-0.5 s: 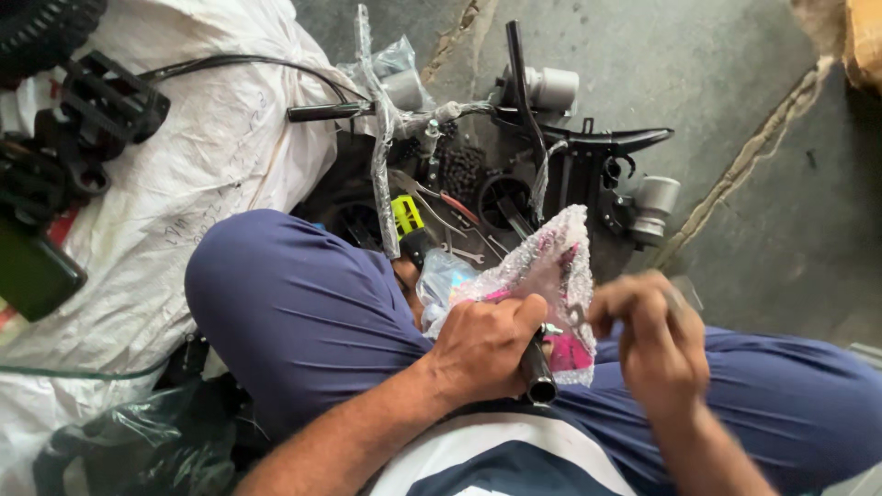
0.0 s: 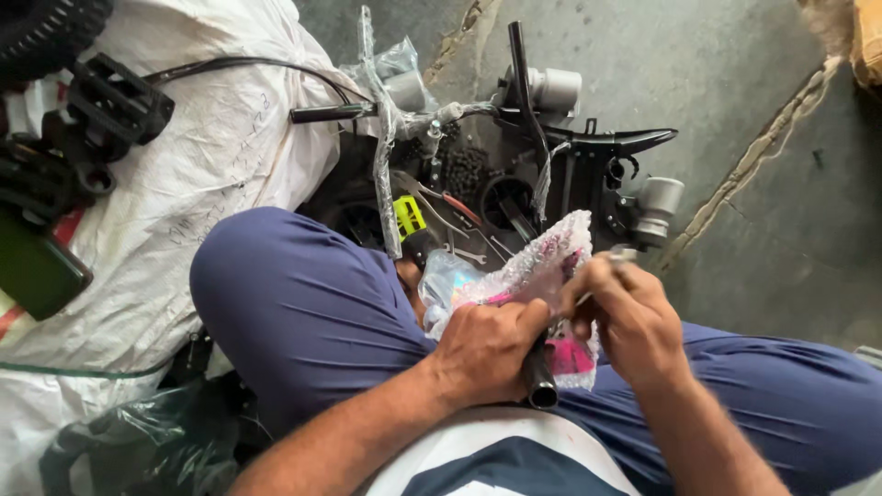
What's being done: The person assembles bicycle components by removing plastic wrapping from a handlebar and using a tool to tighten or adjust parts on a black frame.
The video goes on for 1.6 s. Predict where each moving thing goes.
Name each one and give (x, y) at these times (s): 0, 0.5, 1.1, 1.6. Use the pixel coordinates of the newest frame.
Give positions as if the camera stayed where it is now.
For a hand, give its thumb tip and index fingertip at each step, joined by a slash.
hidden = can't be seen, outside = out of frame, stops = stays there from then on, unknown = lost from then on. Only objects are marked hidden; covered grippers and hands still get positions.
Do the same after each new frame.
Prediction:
pink bubble-wrapped bicycle seat with black post: (543, 303) (542, 297) (541, 295) (539, 285)
silver open-end wrench: (595, 287) (600, 360) (599, 365) (734, 320)
left hand: (534, 350)/(529, 324) (540, 348)/(529, 323) (538, 346)/(528, 319) (553, 335)/(528, 306)
right hand: (598, 268)/(577, 293) (587, 352)/(581, 347) (574, 353)/(563, 344) (756, 327)/(711, 324)

